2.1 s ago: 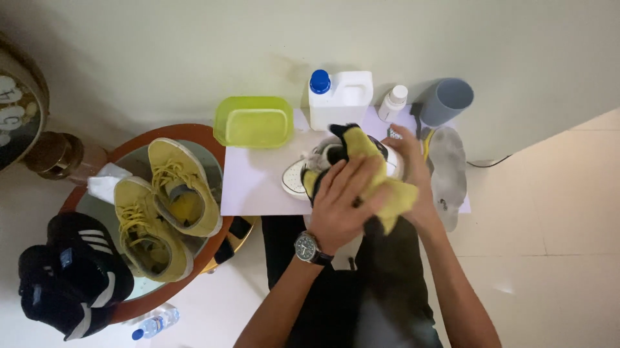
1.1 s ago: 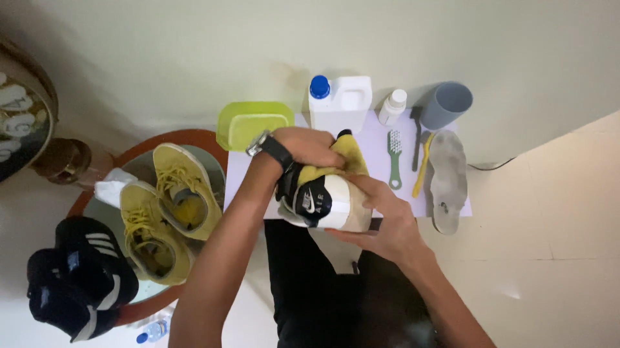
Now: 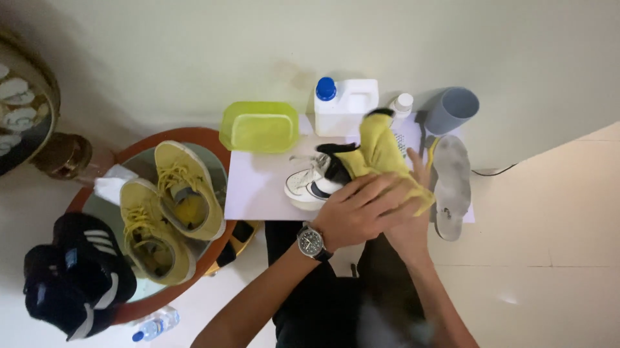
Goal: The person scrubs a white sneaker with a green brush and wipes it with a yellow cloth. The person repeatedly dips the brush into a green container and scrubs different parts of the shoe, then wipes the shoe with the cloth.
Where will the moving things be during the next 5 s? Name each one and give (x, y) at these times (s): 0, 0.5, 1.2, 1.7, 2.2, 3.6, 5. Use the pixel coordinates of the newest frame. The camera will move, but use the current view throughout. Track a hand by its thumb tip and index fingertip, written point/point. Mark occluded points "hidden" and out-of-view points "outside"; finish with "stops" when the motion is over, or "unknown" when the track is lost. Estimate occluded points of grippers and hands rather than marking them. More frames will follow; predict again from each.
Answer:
white sneaker with black swoosh: (327, 182) (332, 184) (345, 180) (347, 180) (346, 176) (350, 183) (332, 188)
yellow and gray cloth: (383, 162) (386, 170) (281, 164) (301, 174) (251, 191) (431, 131) (427, 174)
green scrub brush: (400, 145) (400, 145) (400, 145) (400, 145) (400, 145) (400, 145) (393, 135)
left hand: (397, 205)/(419, 199) (400, 225)/(408, 211) (295, 190)/(298, 174) (315, 195)/(321, 177) (246, 186)/(228, 169) (358, 159)/(377, 129) (387, 151)/(396, 156)
right hand: (364, 217)/(388, 195) (373, 209)/(385, 188) (368, 200)/(389, 181) (370, 199)/(391, 177) (381, 184)/(392, 179) (449, 132)/(456, 109) (437, 191)/(423, 169)

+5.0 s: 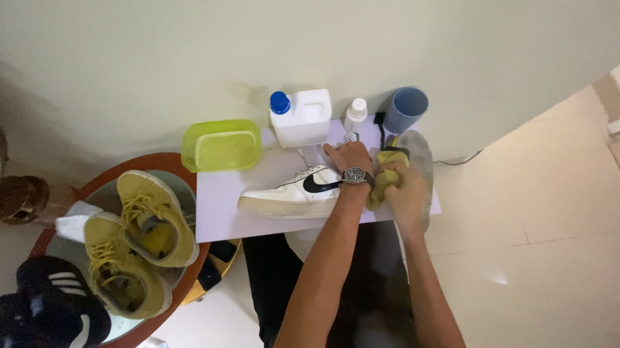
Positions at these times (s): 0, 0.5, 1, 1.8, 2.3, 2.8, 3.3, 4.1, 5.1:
yellow and gray cloth: (387, 174) (379, 171) (371, 167) stops
green scrub brush: (351, 140) (344, 134) (253, 155) (228, 147) (230, 147) (209, 156) (203, 161) (255, 205) (288, 215)
left hand: (352, 156)/(360, 159) (348, 140)/(349, 151) (241, 186)/(250, 163) (229, 150)/(225, 145) (231, 150)/(227, 149) (213, 165)/(205, 152) (204, 170)/(200, 162) (253, 201)/(254, 216) (289, 199)/(278, 223)
right hand: (397, 190)/(382, 170) (386, 180)/(375, 154) (378, 178)/(375, 158) (333, 174)/(328, 162) (334, 174)/(330, 173) (332, 176)/(333, 186) (321, 172)/(324, 182) (325, 172)/(323, 183) (324, 174)/(322, 175)

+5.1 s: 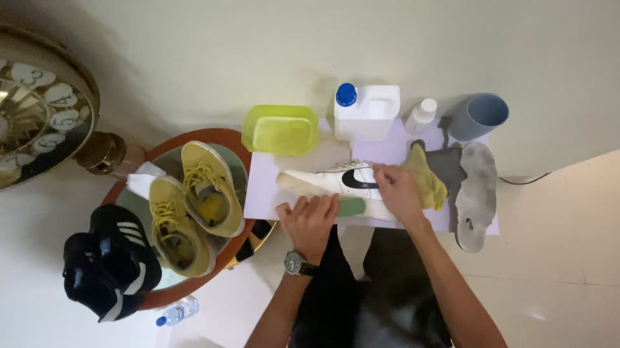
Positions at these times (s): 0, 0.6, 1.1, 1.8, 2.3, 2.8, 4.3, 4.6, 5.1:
green scrub brush: (343, 207) (271, 181) (320, 197) (280, 181) (321, 199) (293, 177) (282, 174) (266, 170) (302, 190)
left hand: (341, 191)/(327, 212) (255, 175)/(254, 193) (303, 191)/(301, 200) (284, 179)/(281, 190) (303, 192)/(301, 210) (281, 174)/(281, 171) (276, 162)/(273, 171) (265, 159)/(266, 163) (289, 171)/(281, 182)

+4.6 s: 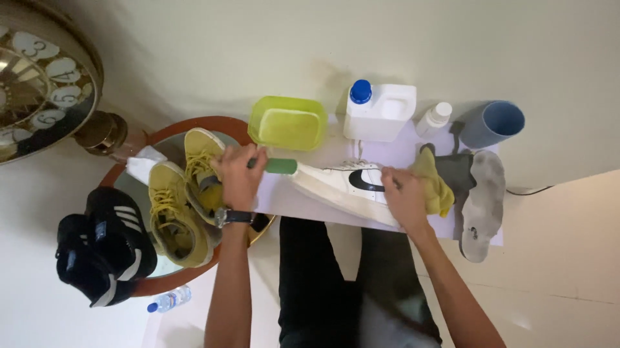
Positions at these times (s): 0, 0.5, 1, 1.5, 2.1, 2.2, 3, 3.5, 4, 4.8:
green scrub brush: (273, 165) (309, 188) (278, 169) (323, 192) (337, 200) (333, 193) (284, 180) (303, 180) (278, 164) (296, 175)
left hand: (273, 154)/(274, 159) (296, 168)/(288, 179) (270, 162)/(270, 172) (308, 177)/(302, 187) (312, 179)/(308, 186) (328, 186)/(322, 191) (270, 175)/(271, 186) (282, 166)/(279, 180) (276, 156)/(272, 168) (283, 165)/(280, 177)

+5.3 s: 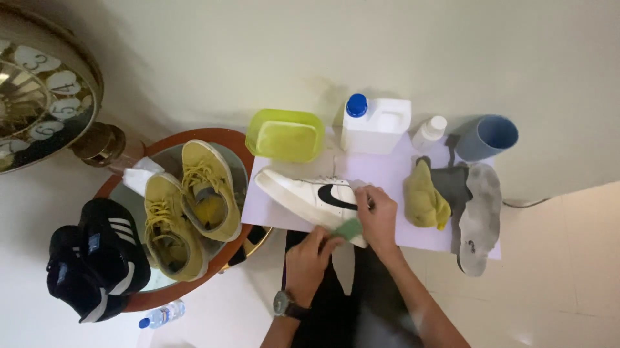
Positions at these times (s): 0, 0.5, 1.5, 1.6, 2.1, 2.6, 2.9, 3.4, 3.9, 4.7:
green scrub brush: (342, 233) (320, 216) (328, 212) (355, 233) (337, 215) (296, 193) (305, 202) (346, 227) (301, 201) (349, 228)
left hand: (331, 235)/(326, 237) (321, 230)/(319, 245) (318, 222)/(314, 234) (337, 228)/(331, 244) (324, 224)/(319, 235) (295, 214)/(293, 217) (306, 212)/(303, 225) (331, 227)/(327, 242) (302, 208)/(298, 225) (333, 224)/(328, 238)

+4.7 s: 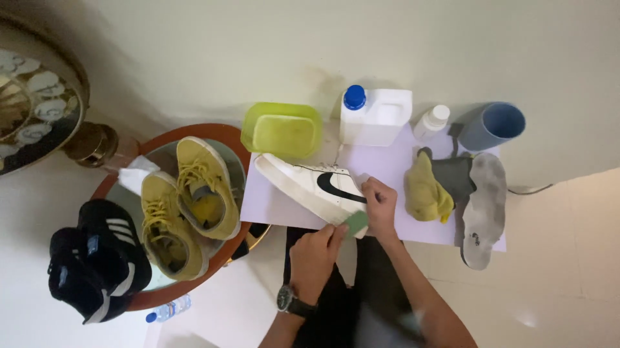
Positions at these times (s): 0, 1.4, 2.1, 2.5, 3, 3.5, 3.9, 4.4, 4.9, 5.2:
green scrub brush: (350, 227) (288, 126) (289, 132) (280, 122) (288, 128) (314, 212) (310, 206) (349, 222) (314, 208) (340, 231)
left hand: (333, 224)/(329, 238) (284, 134)/(278, 126) (281, 137)/(285, 128) (273, 126)/(276, 122) (278, 135)/(282, 149) (312, 219)/(306, 214) (301, 213)/(303, 214) (329, 219)/(321, 221) (307, 213)/(298, 215) (324, 221)/(312, 223)

